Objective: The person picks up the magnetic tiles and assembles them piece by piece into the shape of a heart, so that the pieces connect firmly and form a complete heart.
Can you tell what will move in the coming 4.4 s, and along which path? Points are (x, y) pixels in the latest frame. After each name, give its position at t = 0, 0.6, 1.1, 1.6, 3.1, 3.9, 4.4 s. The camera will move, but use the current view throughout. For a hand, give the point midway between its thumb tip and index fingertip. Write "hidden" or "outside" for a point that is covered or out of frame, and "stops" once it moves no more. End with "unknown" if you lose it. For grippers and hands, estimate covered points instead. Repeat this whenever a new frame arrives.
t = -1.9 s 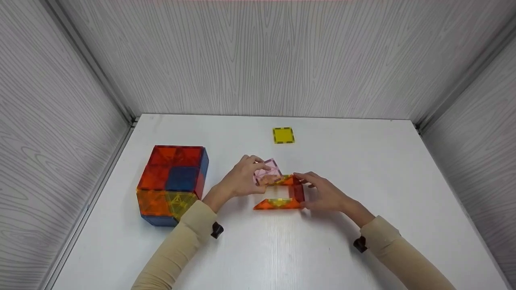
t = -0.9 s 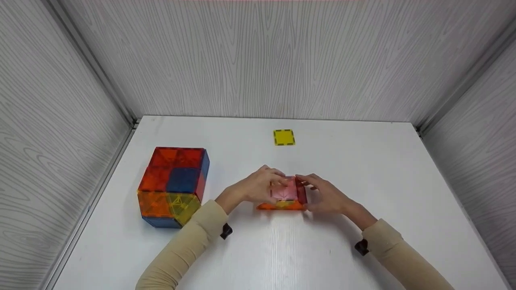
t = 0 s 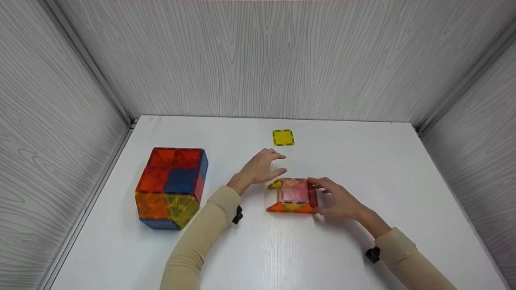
yellow square magnetic tile: (283, 138) (283, 138) (280, 140) (267, 153) (261, 166) (269, 190) (272, 193)
left hand: (282, 161) (279, 146) (276, 151) (266, 161) (263, 165) (273, 188) (273, 189)

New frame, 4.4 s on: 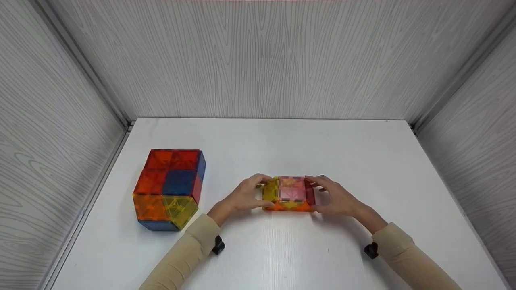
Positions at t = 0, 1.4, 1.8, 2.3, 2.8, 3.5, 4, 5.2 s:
pink square magnetic tile: (292, 189) (290, 192) (290, 202) (290, 207) (289, 213) (293, 211) (301, 211) hidden
yellow square magnetic tile: (270, 192) (268, 194) (268, 201) (268, 203) (267, 205) (270, 211) (277, 222) (276, 218)
left hand: (271, 189) (271, 192) (269, 197) (271, 197) (273, 193) (274, 197) (275, 205) (164, 174)
right hand: (304, 188) (298, 189) (298, 184) (294, 191) (293, 193) (297, 190) (293, 202) (285, 195)

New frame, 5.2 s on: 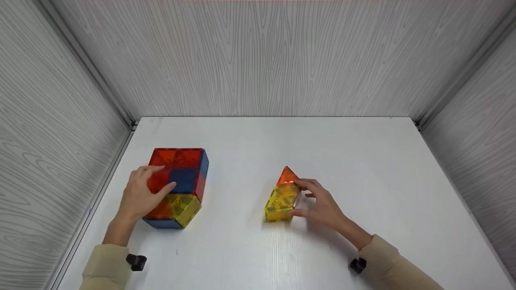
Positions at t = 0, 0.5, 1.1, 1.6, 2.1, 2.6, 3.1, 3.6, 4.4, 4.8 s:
yellow square magnetic tile: (278, 216) (277, 215) (275, 211) (275, 208) (271, 204) (266, 201) (264, 197) (270, 195) hidden hidden
small orange and yellow trapezoid tile assembly: (284, 194) (282, 193) (279, 190) (277, 187) (273, 183) (268, 181) (266, 177) (269, 175) (271, 172) (272, 168)
large red and blue magnetic tile assembly: (173, 186) (173, 186) (173, 187) (188, 186) (206, 184) (224, 183) (229, 183) (230, 186) (230, 185) (234, 188)
left hand: (167, 172) (158, 177) (158, 178) (174, 177) (193, 176) (210, 174) (217, 175) (215, 177) (221, 156) (218, 163)
right hand: (287, 193) (286, 191) (284, 187) (283, 183) (278, 179) (272, 176) (270, 174) (269, 184) (240, 202) (249, 203)

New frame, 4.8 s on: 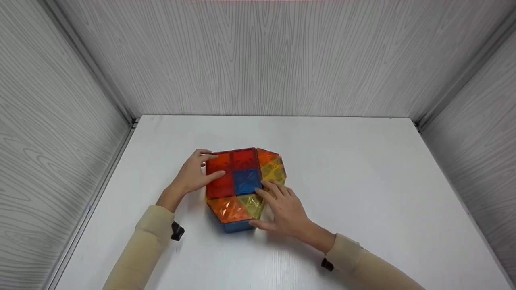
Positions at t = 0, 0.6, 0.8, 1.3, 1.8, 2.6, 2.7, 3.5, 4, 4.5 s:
small orange and yellow trapezoid tile assembly: (272, 167) (272, 162) (272, 164) (273, 164) (270, 153) (267, 148) (267, 148) (262, 148) stops
large red and blue magnetic tile assembly: (234, 187) (242, 190) (242, 190) (242, 190) (251, 187) (263, 186) (263, 186) (271, 185) (278, 182) (278, 182)
left hand: (218, 161) (216, 174) (215, 169) (219, 170) (223, 178) (234, 185) (235, 185) (246, 193) (251, 190) (247, 171)
right hand: (249, 201) (263, 201) (255, 209) (245, 214) (270, 203) (278, 199) (272, 201) (290, 193) (303, 187) (294, 188)

